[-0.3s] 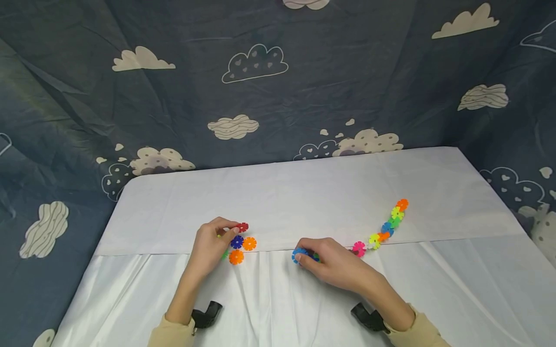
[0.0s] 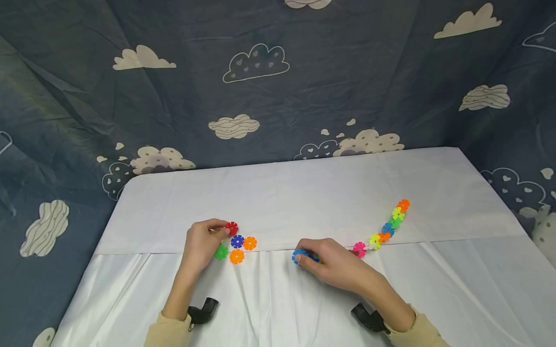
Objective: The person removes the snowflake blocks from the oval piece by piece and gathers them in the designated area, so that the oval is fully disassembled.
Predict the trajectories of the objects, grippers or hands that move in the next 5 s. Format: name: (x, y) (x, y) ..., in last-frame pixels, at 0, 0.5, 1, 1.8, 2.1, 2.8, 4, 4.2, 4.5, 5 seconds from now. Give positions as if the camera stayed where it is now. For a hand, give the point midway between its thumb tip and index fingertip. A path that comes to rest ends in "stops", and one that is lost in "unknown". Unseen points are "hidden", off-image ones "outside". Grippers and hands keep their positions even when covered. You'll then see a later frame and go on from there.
chain of multicolored snowflake blocks: (367, 246) (369, 247) (367, 249) (359, 256) (358, 255) (358, 255) (362, 254) (362, 254) (360, 254) (358, 256)
light blue snowflake block: (299, 256) (299, 255) (297, 254) (288, 252) (284, 250) (283, 251) (250, 257) stops
green snowflake block: (316, 257) (316, 256) (316, 256) (308, 255) (306, 254) (310, 256) (313, 254) (312, 254) (308, 255) (301, 252)
pink snowflake block: (359, 250) (360, 250) (357, 251) (350, 255) (349, 253) (351, 253) (353, 251) (352, 251) (348, 252) hidden
left hand: (238, 227) (232, 227) (280, 245) (298, 256) (296, 248) (293, 245) (258, 251) (259, 249) (266, 245) (290, 255)

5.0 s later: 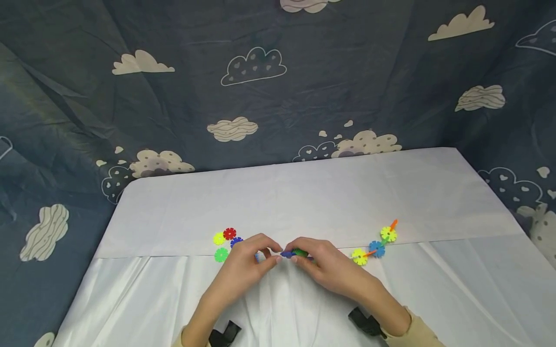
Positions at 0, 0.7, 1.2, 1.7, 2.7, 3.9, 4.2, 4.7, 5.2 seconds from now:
dark blue snowflake block: (288, 254) (287, 260) (285, 263) (280, 254) (241, 237) stops
green snowflake block: (300, 253) (296, 257) (296, 261) (296, 255) (295, 256) (291, 258) (290, 261) (280, 256) (280, 255)
left hand: (289, 256) (290, 264) (289, 264) (287, 257) (245, 234) (297, 258) (299, 263) (288, 255) (287, 254)
right hand: (296, 257) (297, 265) (302, 267) (301, 261) (304, 259) (302, 254) (299, 258) (293, 259) (295, 260)

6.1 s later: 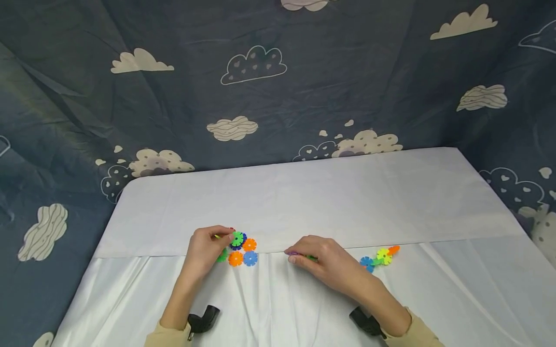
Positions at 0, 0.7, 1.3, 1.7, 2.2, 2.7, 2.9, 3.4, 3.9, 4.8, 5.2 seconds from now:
green snowflake block: (237, 238) (223, 245) stops
purple snowflake block: (294, 254) (293, 248) (290, 252) (285, 259) (284, 259) (285, 264) (285, 266) (284, 264) (281, 256) (248, 241) (240, 250)
green snowflake block: (312, 258) (304, 260) (298, 261) (297, 261) (295, 261) (295, 265) (295, 267) (294, 264) (294, 258) (296, 253) (297, 253)
left hand: (243, 235) (229, 238) (274, 247) (293, 262) (295, 262) (294, 266) (293, 268) (291, 266) (290, 259) (255, 238) (247, 243)
right hand: (295, 256) (300, 254) (298, 256) (296, 262) (295, 259) (300, 270) (302, 271) (302, 267) (300, 261) (301, 257) (302, 256)

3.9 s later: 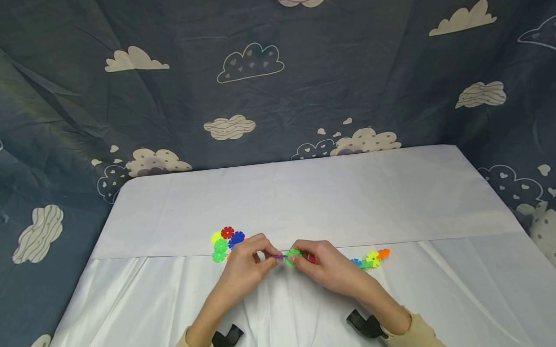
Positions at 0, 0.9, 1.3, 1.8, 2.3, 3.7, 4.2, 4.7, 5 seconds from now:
purple snowflake block: (279, 256) (246, 241) (238, 250) stops
green snowflake block: (293, 257) (294, 252) (295, 253) (294, 252) (291, 256) (280, 253) (279, 253) (276, 250) (250, 236)
left hand: (288, 259) (253, 238) (245, 243) (262, 244) (296, 259) (287, 252) (286, 252) (282, 247) (261, 238)

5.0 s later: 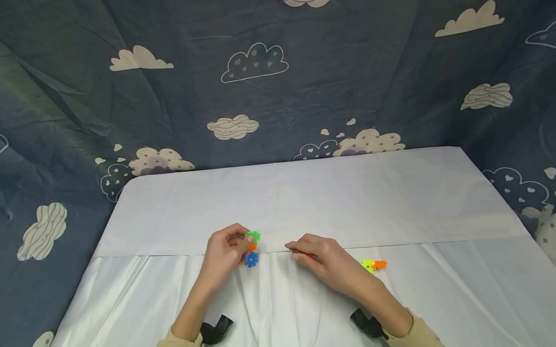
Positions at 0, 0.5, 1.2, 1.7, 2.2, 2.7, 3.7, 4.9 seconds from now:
chain of multicolored snowflake blocks: (366, 264) (366, 264) (364, 263) (334, 259) (327, 260) stops
green snowflake block: (253, 236) (235, 239) (226, 249) stops
brown snowflake block: (295, 251) (296, 250) (294, 253) (290, 258) (286, 261) (283, 260) (249, 238) hidden
pink snowflake block: (311, 256) (311, 256) (306, 252) (302, 256) (298, 258) (295, 260) (296, 255) (291, 256)
left hand: (264, 238) (242, 237) (249, 243) (292, 261) (297, 263) (292, 262) (256, 240) (282, 252)
right hand: (297, 253) (299, 251) (299, 257) (298, 263) (296, 263) (300, 265) (304, 258) (299, 257)

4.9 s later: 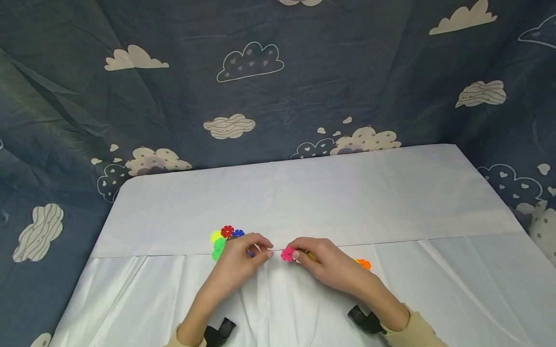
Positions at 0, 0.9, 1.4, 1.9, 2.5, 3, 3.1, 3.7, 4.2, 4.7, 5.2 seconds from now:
chain of multicolored snowflake blocks: (321, 258) (312, 261) (313, 261) (312, 262) (318, 255) (318, 248) (318, 248) (315, 251) (306, 257) stops
pink snowflake block: (288, 254) (281, 255) (279, 258) (278, 258) (271, 245) (241, 234) (240, 238) stops
white snowflake block: hidden (291, 259) (289, 260) (289, 260) (294, 246) (295, 238) (294, 238) (292, 242) (285, 249) (283, 257) (284, 259)
left hand: (279, 250) (291, 259) (288, 257) (288, 258) (281, 245) (251, 233) (249, 235) (248, 232) (288, 251) (294, 260) (289, 259)
right hand: (296, 256) (289, 261) (292, 262) (292, 261) (297, 249) (299, 241) (299, 240) (299, 245) (297, 254) (295, 260) (298, 262)

